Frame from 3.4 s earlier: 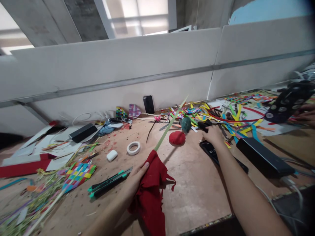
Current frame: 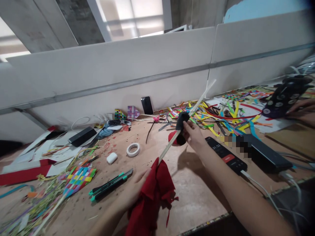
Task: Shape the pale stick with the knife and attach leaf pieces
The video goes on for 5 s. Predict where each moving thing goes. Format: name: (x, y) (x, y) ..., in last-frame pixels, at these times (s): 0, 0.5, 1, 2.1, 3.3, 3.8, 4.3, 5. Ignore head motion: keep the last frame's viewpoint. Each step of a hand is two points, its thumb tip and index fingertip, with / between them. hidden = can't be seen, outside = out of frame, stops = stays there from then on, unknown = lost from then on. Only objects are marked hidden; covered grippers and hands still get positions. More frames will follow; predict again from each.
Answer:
pale green bamboo stick: hidden hidden (189, 130) (178, 117) (177, 123) (180, 129) (183, 127) (182, 132)
red cloth: hidden hidden (150, 198) (151, 195) (152, 187) (144, 187) (136, 187) (112, 166)
black cloth: (182, 127) (165, 138) (198, 117) (159, 150) (159, 147) (184, 127) (190, 124) (188, 123)
right hand: (184, 123)/(185, 126) (167, 135)/(168, 135) (202, 113)/(203, 115) (159, 148)/(159, 146) (160, 150)/(158, 147) (188, 122)/(188, 122) (196, 119)/(198, 120) (191, 120)/(194, 122)

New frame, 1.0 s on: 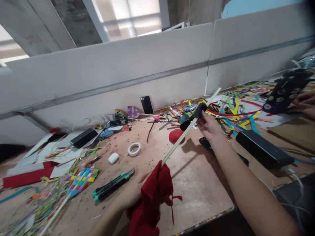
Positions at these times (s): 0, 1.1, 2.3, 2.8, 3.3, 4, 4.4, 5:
pale green bamboo stick: (189, 128) (177, 116) (177, 121) (180, 127) (183, 125) (182, 130) (173, 126) (172, 121)
red cloth: (152, 197) (153, 193) (154, 186) (145, 186) (137, 186) (113, 166) stops
black cloth: (197, 115) (160, 149) (159, 146) (184, 126) (190, 122) (188, 121) (166, 134) (154, 160)
left hand: (155, 179)/(156, 172) (149, 164)/(153, 164) (150, 163)/(151, 164) (147, 164)/(148, 161) (135, 159)/(137, 158) (154, 170)/(156, 178) (158, 167)/(156, 180) (156, 164)/(154, 171)
right hand: (202, 111)/(202, 113) (160, 147)/(159, 145) (161, 149)/(158, 146) (187, 120)/(188, 121) (195, 117)/(198, 118) (190, 118)/(193, 120) (169, 133)/(168, 132) (153, 158)/(151, 157)

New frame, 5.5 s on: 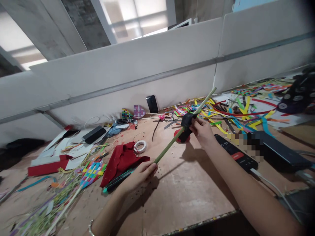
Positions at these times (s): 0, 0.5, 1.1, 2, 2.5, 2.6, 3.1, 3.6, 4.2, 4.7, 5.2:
pale green bamboo stick: (185, 127) (177, 130) (180, 133) (180, 133) (177, 133) (177, 133) (185, 129) (184, 127) (169, 123) (168, 123) (165, 122)
black cloth: (187, 126) (181, 129) (205, 121) (203, 127) (202, 130) stops
left hand: (159, 164)/(153, 175) (150, 161)/(153, 168) (149, 160)/(148, 171) (152, 162)/(149, 173) (155, 162)/(152, 173) (155, 162)/(153, 172) (153, 160)/(155, 160) (150, 158)/(152, 157) (153, 158)/(155, 160) (153, 160)/(155, 161) (150, 158)/(153, 159)
right hand: (190, 119)/(190, 120) (184, 122)/(185, 123) (208, 116)/(211, 111) (191, 117)/(187, 123) (177, 128)/(173, 131) (171, 133)/(167, 136) (188, 121)/(184, 123) (175, 131)/(174, 131) (197, 123)/(196, 121) (189, 119)/(191, 115) unknown

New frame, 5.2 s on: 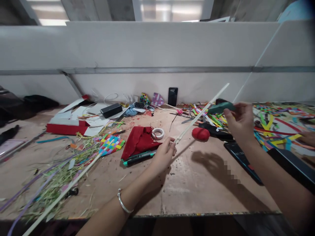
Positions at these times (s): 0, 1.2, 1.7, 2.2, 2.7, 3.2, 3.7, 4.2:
pale green bamboo stick: (201, 113) (209, 116) (217, 109) (216, 98) (208, 92) (210, 94) (206, 91) (207, 87)
red cloth: (139, 140) (162, 136) (177, 161) (180, 167) stops
left hand: (176, 143)/(177, 145) (155, 130)/(157, 126) (171, 145)/(178, 145) (183, 147)/(185, 146) (181, 145)/(183, 144) (181, 146)/(183, 145) (180, 145)/(180, 144) (179, 144)/(180, 143)

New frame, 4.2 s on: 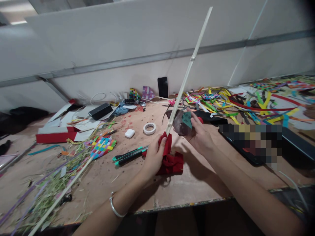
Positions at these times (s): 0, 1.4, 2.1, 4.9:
pale green bamboo stick: (188, 71) (204, 82) (195, 89) (163, 103)
red cloth: (169, 159) (171, 161) (171, 161) (166, 166)
green-backed sandpaper piece: (183, 123) (179, 126) (175, 126) (175, 124)
green and black utility knife: (130, 155) (130, 155) (130, 155) (186, 130)
left hand: (167, 138)/(170, 137) (172, 143)/(173, 145) (170, 142)/(172, 140) (163, 137)/(167, 136)
right hand: (190, 118)/(188, 109) (175, 130)/(175, 129) (176, 127)/(172, 127) (187, 132)/(182, 125)

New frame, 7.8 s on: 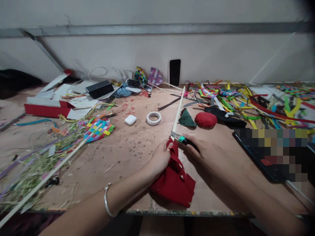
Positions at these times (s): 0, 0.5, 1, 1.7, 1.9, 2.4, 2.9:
pale green bamboo stick: (179, 113) (182, 118) (178, 115) (202, 84) (208, 80) (211, 82) (223, 75)
red cloth: (174, 178) (180, 186) (182, 180) (177, 180) stops
green and black utility knife: (187, 143) (192, 133) (192, 146) (190, 138) (192, 137) (194, 137) (195, 136)
left hand: (175, 144)/(179, 143) (181, 148)/(184, 150) (180, 149)/(184, 146) (179, 142)/(180, 145) (179, 141)/(178, 146) (179, 142)/(179, 146) (178, 140)/(179, 143)
right hand: (189, 147)/(184, 138) (195, 137)/(192, 129) (196, 148)/(196, 147) (190, 142)/(194, 139) (189, 142)/(191, 137) (190, 141)/(191, 138) (193, 140)/(192, 137)

